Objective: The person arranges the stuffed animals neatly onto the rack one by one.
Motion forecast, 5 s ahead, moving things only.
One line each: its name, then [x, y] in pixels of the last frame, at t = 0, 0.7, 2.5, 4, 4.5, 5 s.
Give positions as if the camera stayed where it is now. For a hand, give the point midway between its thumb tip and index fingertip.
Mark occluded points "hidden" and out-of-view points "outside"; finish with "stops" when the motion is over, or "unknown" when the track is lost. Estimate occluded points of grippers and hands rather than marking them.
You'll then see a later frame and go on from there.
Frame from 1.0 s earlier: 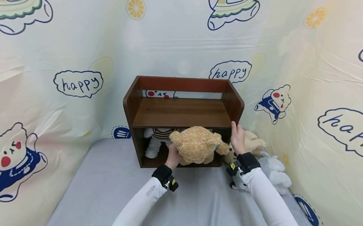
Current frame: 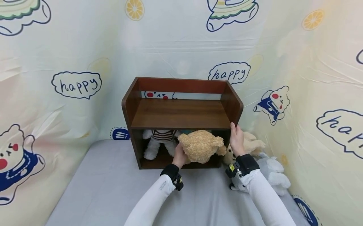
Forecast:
left hand: [185, 144] [185, 142] [177, 136] [190, 138] [190, 135] [191, 134]

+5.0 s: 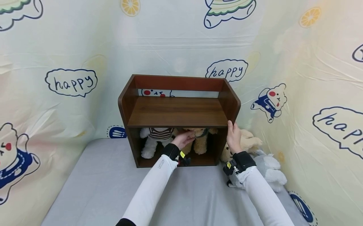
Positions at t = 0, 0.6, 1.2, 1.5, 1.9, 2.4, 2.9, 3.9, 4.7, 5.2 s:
left hand: [189, 132] [187, 143] [172, 154] [167, 157] [160, 161] [151, 157] [144, 152] [129, 136] [115, 122] [113, 118]

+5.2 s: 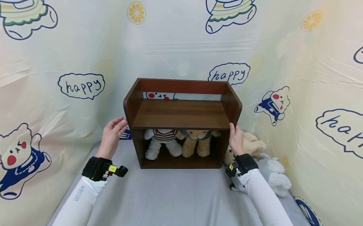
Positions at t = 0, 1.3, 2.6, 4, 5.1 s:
left hand: [119, 119] [127, 118] [128, 119] unknown
right hand: [225, 124] [225, 124] [226, 142] [248, 177] [252, 184]

